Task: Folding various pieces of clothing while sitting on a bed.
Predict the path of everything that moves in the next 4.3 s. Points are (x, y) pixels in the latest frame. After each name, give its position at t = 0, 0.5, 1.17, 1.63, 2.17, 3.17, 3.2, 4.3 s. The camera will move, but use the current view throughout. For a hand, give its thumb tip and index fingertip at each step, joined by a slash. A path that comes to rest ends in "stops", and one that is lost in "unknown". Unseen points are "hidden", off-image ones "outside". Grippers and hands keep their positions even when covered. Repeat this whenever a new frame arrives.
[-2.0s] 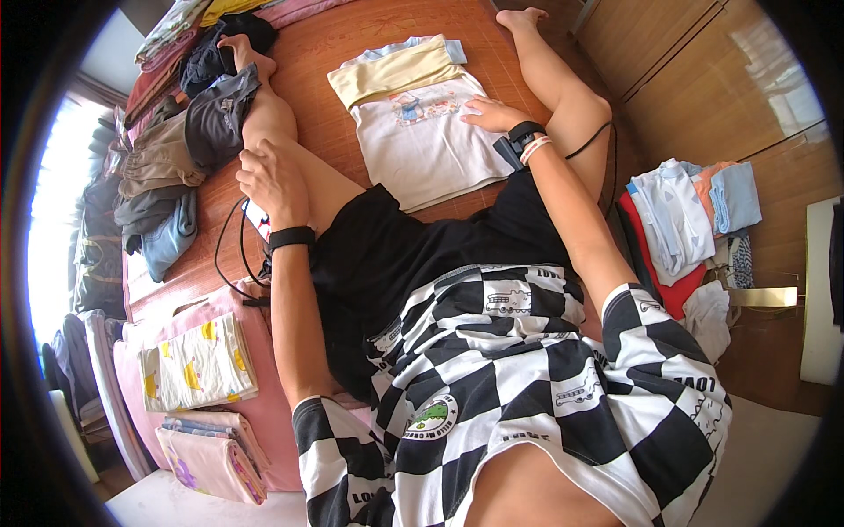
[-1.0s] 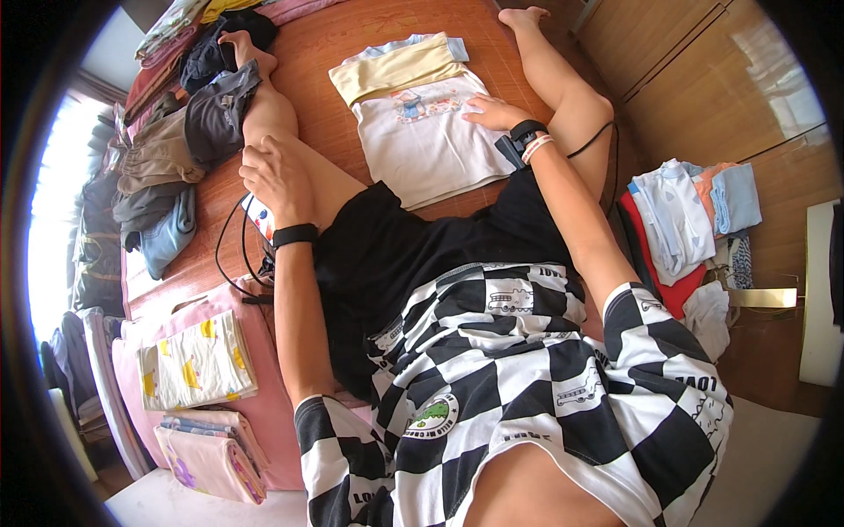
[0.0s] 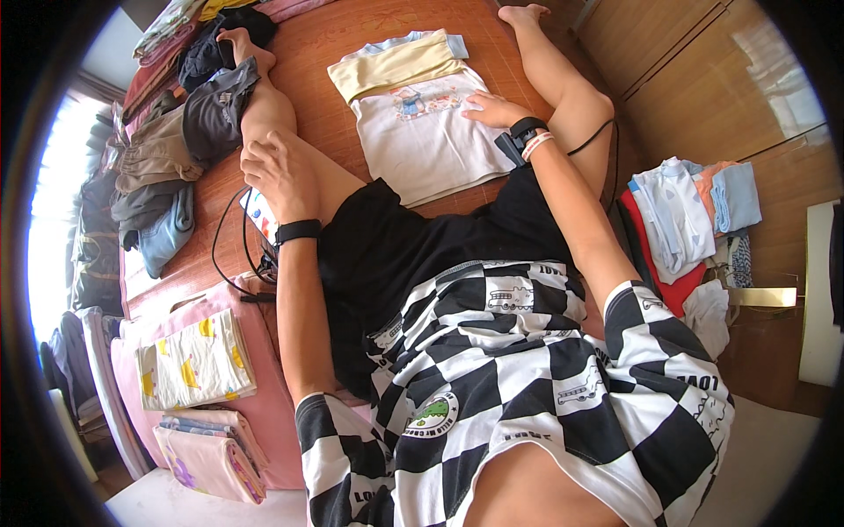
left hand: (280, 151)/(269, 142) (280, 151)/(267, 143) (340, 125)/(346, 115) (406, 131)/(420, 120) (385, 130)/(398, 126) (364, 146)/(359, 137) (363, 145)/(359, 134) (374, 146)/(374, 134)

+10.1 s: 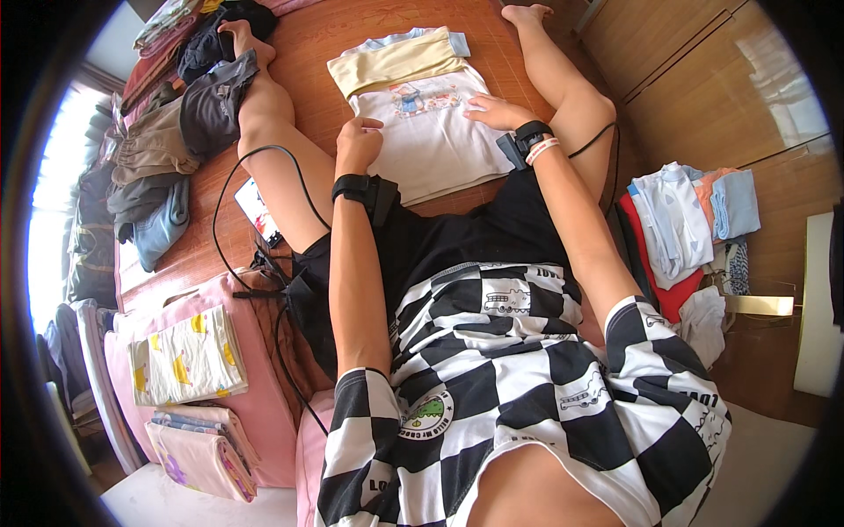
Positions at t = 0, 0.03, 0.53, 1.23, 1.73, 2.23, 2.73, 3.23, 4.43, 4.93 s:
white shirt with yellow sleeves: (419, 113) (419, 113) (419, 113) (419, 113) (419, 113) (419, 113) (420, 113) (421, 114) (418, 80) (422, 81)
left hand: (370, 133)/(375, 125) (370, 133)/(375, 125) (376, 134)/(379, 129) (373, 135)/(380, 128) (376, 136)/(380, 130) (377, 136)/(382, 131) (369, 141)/(355, 139) (381, 152)/(366, 144) (352, 104)/(350, 95) (345, 98)/(347, 106)

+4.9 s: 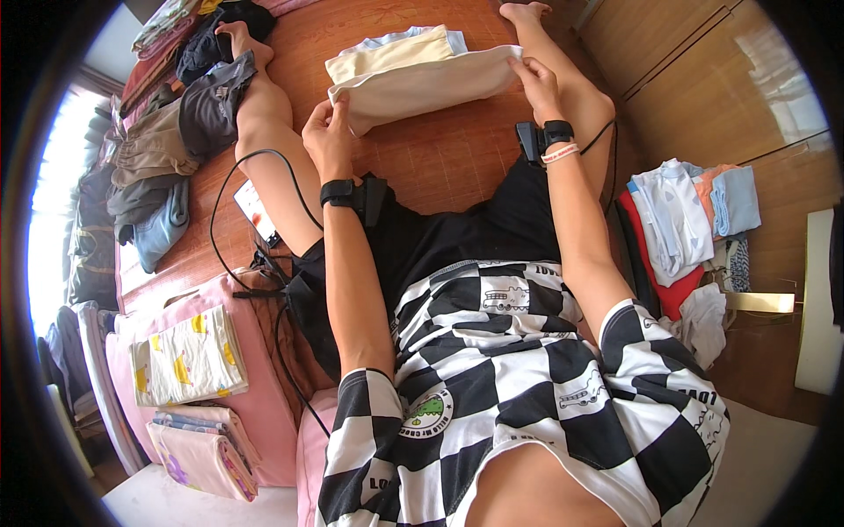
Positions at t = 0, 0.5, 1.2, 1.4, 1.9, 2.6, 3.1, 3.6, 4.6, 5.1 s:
white shirt with yellow sleeves: (419, 79) (421, 78) (429, 105) (433, 108) (427, 122) (423, 110) (424, 112) (418, 115) stops
left hand: (343, 97)/(345, 105) (340, 87)/(344, 91) (340, 97)/(354, 107) (337, 97)/(354, 100) (341, 109)/(348, 118) (341, 86)/(337, 95) (352, 91)/(333, 91) (402, 103)/(371, 84) (395, 104)/(363, 89) (347, 106)/(327, 109)
right hand: (509, 61)/(509, 68) (520, 56)/(521, 71) (515, 66)/(506, 75) (519, 62)/(507, 71) (501, 79)/(503, 85) (480, 55)/(487, 60) (484, 63)/(493, 63) (446, 105)/(449, 80) (449, 100)/(457, 74) (461, 82)/(470, 56)

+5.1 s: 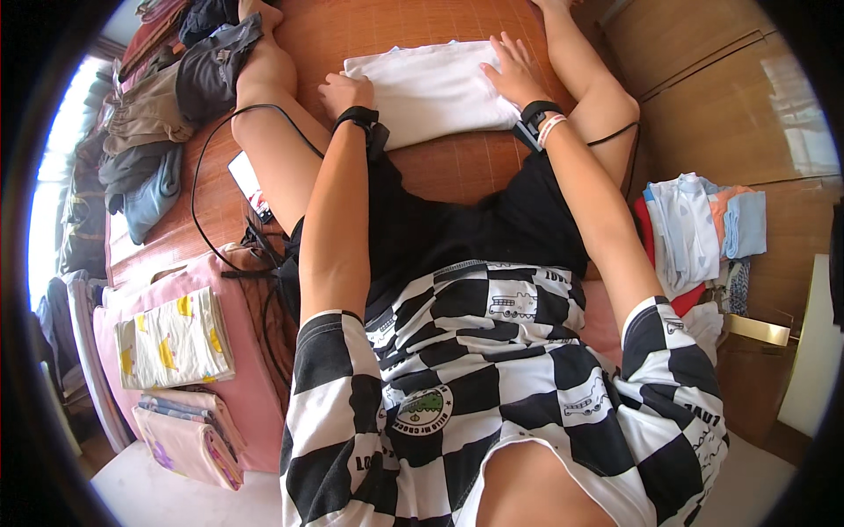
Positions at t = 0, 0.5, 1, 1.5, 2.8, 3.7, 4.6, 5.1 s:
white shirt with yellow sleeves: (430, 92) (462, 101) (470, 94) (456, 89) (433, 78) (431, 76) (429, 69) (430, 83)
left hand: (357, 76)/(335, 79) (383, 94)/(354, 85) (414, 98)/(416, 89) (398, 103)/(391, 98) (430, 128)/(415, 114) (425, 125)/(417, 124) (426, 111)/(428, 108) (428, 131)/(426, 120)
right hand: (481, 63)/(493, 38) (486, 66)/(489, 52) (466, 94)/(480, 75) (465, 96)/(464, 66) (471, 117)/(466, 87) (487, 139)/(476, 106) (473, 105)/(467, 95) (478, 118)/(475, 107)

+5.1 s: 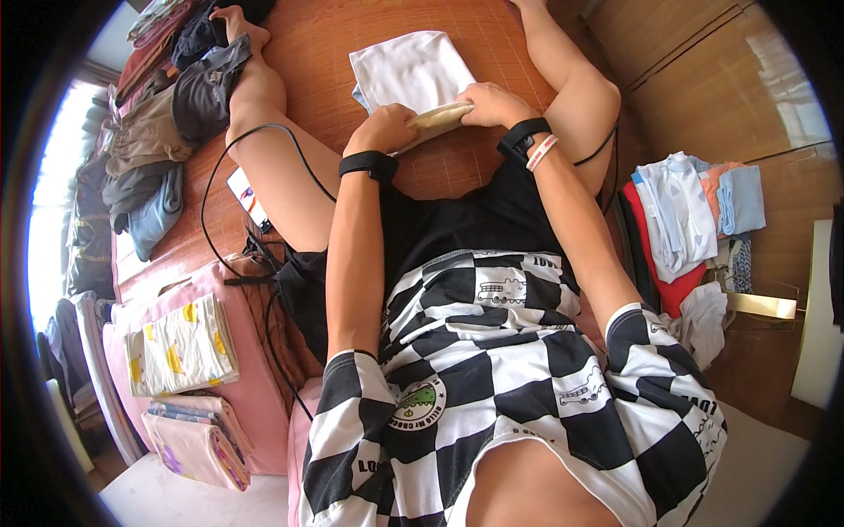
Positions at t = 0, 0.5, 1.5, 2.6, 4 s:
white shirt with yellow sleeves: (414, 87) (425, 120) (432, 123) (416, 99) (679, 211)
left hand: (415, 134)/(413, 123) (420, 154)/(415, 148) (415, 139)/(401, 135) (389, 88)/(377, 89) (676, 170)/(665, 146)
right hand: (464, 117)/(460, 107) (480, 147)/(481, 139) (469, 127)/(467, 122) (449, 84)/(470, 82) (699, 235)/(711, 246)

